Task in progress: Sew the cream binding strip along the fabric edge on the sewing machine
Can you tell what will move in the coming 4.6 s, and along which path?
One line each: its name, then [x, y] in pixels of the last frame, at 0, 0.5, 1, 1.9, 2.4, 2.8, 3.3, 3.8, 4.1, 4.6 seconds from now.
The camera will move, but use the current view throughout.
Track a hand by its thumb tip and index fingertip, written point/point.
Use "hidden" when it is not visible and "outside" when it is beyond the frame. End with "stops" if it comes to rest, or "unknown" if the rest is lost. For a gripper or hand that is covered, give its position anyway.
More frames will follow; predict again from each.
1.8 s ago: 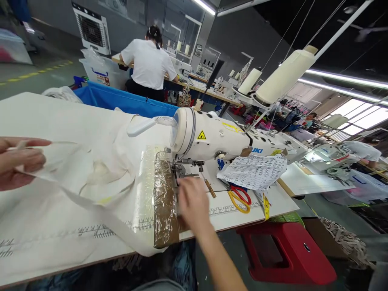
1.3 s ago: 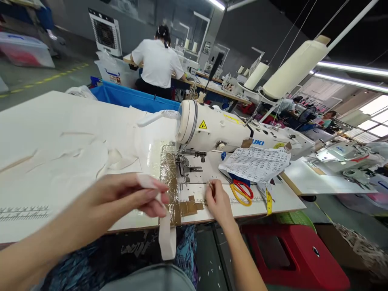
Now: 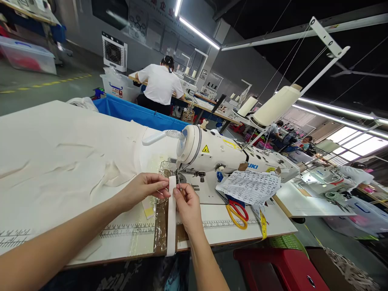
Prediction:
cream binding strip: [172, 214] [174, 216] [174, 216] [171, 227] [177, 240] [184, 243] [183, 228] [184, 230] [185, 232] [185, 237]
wooden-handled awl: [181, 188] [180, 188] [178, 189] [180, 202] [187, 223] [186, 213] [185, 199] [185, 196] stops
left hand: [173, 183]/[170, 186] [174, 186]/[171, 193] [174, 188]/[169, 195] [176, 198]/[170, 204] [184, 217]/[178, 229] unknown
right hand: [174, 189]/[174, 190] [174, 189]/[174, 193] [172, 192]/[172, 195] [170, 203]/[175, 197] [188, 222]/[185, 226] [186, 215]/[185, 218] [185, 202]/[185, 208] [185, 199]/[184, 201] [184, 200]/[183, 202] [183, 196]/[183, 198]

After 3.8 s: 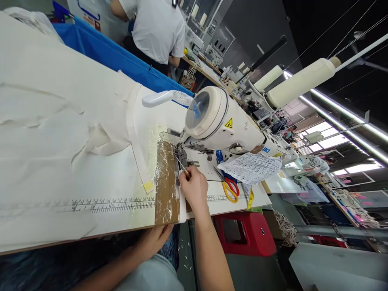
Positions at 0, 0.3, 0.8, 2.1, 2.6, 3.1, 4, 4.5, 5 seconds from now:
sheer cream fabric piece: [112, 136] [112, 136] [112, 136] [112, 136] [112, 136] [112, 136] [112, 136] [108, 135] [117, 148]
wooden-handled awl: [186, 171] [184, 172] [184, 171] [187, 179] [185, 176] [199, 169] stops
left hand: [175, 222]/[177, 226] [172, 223]/[170, 236] [173, 223]/[169, 240] [169, 224]/[169, 235] [167, 225]/[167, 235] [162, 227]/[164, 229] unknown
right hand: [185, 174]/[183, 176] [184, 174]/[182, 176] [183, 171]/[183, 173] [188, 183]/[185, 183] [186, 178]/[182, 175] [200, 174]/[199, 165] [209, 159]/[210, 158] [206, 166]/[204, 168] [152, 150]/[148, 149]

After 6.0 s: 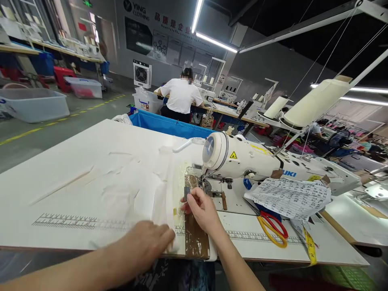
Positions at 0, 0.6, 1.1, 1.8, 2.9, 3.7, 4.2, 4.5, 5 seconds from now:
sheer cream fabric piece: [149, 206] [155, 211] [160, 208] [162, 196] [160, 189] [160, 190] [160, 190] [160, 185] [161, 185]
small dark metal blade: [187, 193] [170, 206] [193, 286] [173, 221] [169, 200] [168, 205] [170, 221] [171, 205] [171, 203]
left hand: [158, 243]/[166, 249] [166, 193]/[174, 186] [159, 249]/[176, 225] [157, 209]/[169, 197] [156, 213]/[165, 208] [153, 222]/[165, 210] [156, 221]/[164, 210] [157, 211]/[166, 204] [157, 222]/[168, 209]
right hand: [188, 194]/[191, 202] [174, 207]/[171, 217] outside [175, 225]/[173, 216] [170, 203]/[167, 200] [171, 208]/[168, 205] [171, 223]/[166, 222] [172, 210]/[169, 207] [173, 206]/[170, 203]

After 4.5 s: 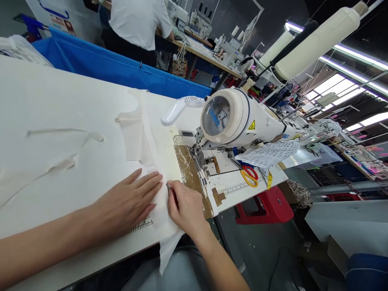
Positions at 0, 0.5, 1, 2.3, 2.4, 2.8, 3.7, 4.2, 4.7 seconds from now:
small dark metal blade: [169, 186] [168, 184] [173, 192] [172, 188] [170, 185] [168, 185] [172, 190] [175, 194] [172, 190]
left hand: [156, 198]/[162, 186] [158, 206]/[165, 189] [159, 210]/[167, 194] [157, 205]/[165, 191] [158, 206]/[165, 191] [158, 207]/[165, 190] [159, 215]/[168, 195] [163, 207]/[169, 192] [163, 215]/[170, 197]
right hand: [172, 191]/[166, 188] [172, 187]/[166, 183] [177, 195]/[172, 192] [177, 191]/[171, 187] [175, 188]/[168, 185] [172, 189]/[167, 188] [175, 194]/[170, 188] [180, 201]/[173, 195] [175, 194]/[170, 189]

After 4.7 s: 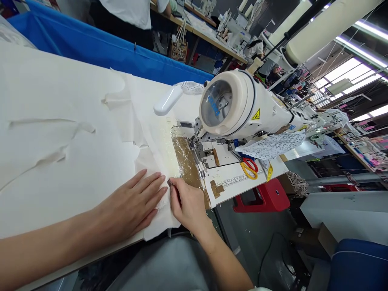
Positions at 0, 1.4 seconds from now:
small dark metal blade: [169, 183] [181, 193]
right hand: [172, 187]/[167, 182] [186, 196]/[180, 194]

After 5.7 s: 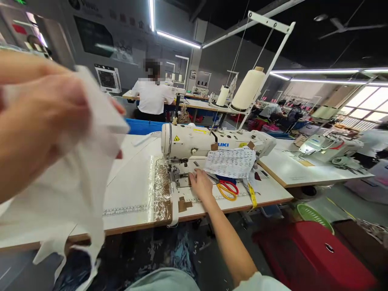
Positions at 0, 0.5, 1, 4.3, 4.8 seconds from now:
sheer cream fabric piece: hidden [130, 160] [121, 227] [165, 195] [164, 189]
wooden-handled awl: [190, 179] [205, 193] [174, 244] hidden hidden
right hand: [193, 176]/[194, 173] [200, 192]/[194, 192] [166, 257]/[154, 272] unknown

